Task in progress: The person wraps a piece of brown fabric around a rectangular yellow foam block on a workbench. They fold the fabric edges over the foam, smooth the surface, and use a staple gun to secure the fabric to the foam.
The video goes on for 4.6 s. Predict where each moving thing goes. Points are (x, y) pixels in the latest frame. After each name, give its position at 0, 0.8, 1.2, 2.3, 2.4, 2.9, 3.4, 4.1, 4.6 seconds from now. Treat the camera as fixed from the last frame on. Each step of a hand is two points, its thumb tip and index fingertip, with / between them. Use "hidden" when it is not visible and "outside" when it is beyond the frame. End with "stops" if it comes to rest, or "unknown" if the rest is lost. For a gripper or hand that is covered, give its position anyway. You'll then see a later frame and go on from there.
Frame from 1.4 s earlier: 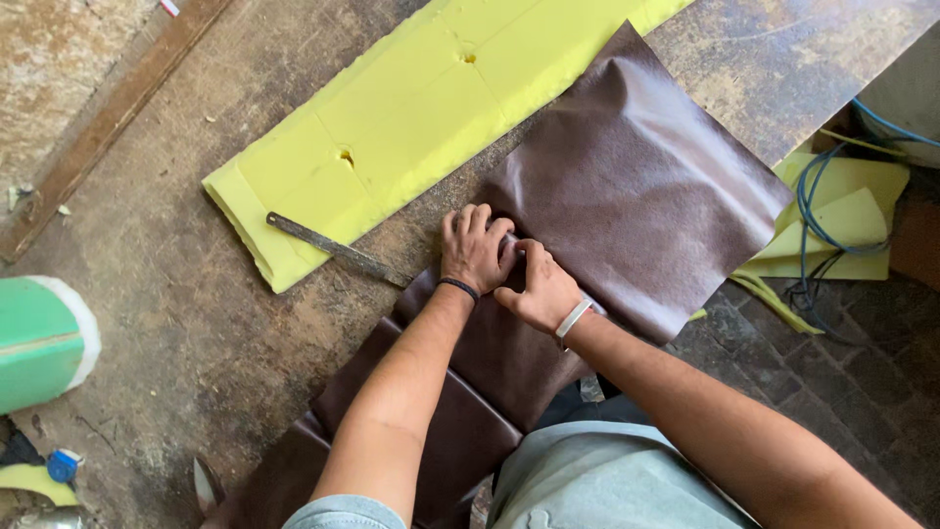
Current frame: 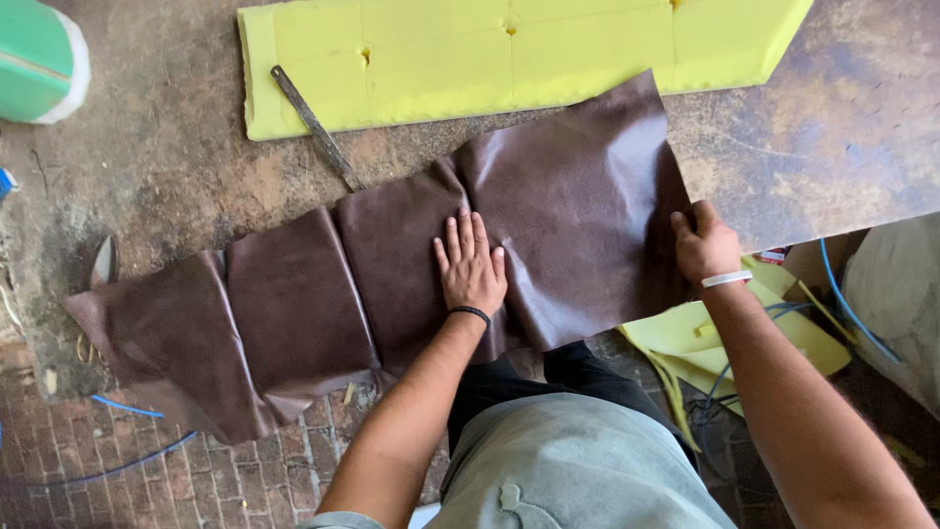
long brown leather fabric with stitched seams: (402, 272) (399, 270) (400, 273) (424, 255) (427, 256) (438, 269) (430, 275) (417, 252) (421, 261)
left hand: (502, 248)/(473, 212) (580, 259)/(565, 211) (576, 259)/(560, 212) (447, 295)/(408, 269) (427, 292)/(382, 268) (372, 247)/(328, 222) (512, 257)/(491, 213) (457, 276)/(429, 244) (456, 278)/(426, 247)
right hand: (677, 216)/(693, 215) (639, 102)/(641, 93) (642, 130)/(658, 120) (465, 250)/(461, 193) (467, 248)/(464, 191) (505, 280)/(533, 227) (502, 297)/(537, 233) (486, 255)/(503, 202) (502, 238)/(520, 203)

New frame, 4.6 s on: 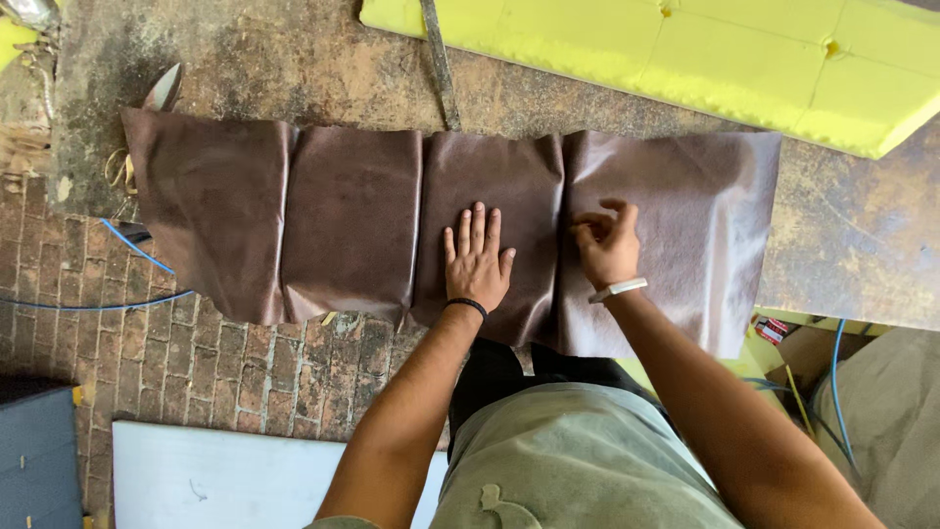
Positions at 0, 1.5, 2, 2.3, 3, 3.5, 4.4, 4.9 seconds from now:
long brown leather fabric with stitched seams: (473, 220) (523, 175) (575, 194) (347, 107) (347, 107) (347, 107) hidden hidden
left hand: (511, 248)/(494, 208) (300, 266)/(272, 251) (344, 257)/(323, 225) (290, 259)/(289, 243) (44, 353)/(50, 343) outside outside outside
right hand: (576, 226)/(605, 199) (412, 240)/(412, 181) (512, 232)/(523, 173) (410, 188)/(415, 161) (59, 265)/(59, 245) outside outside outside

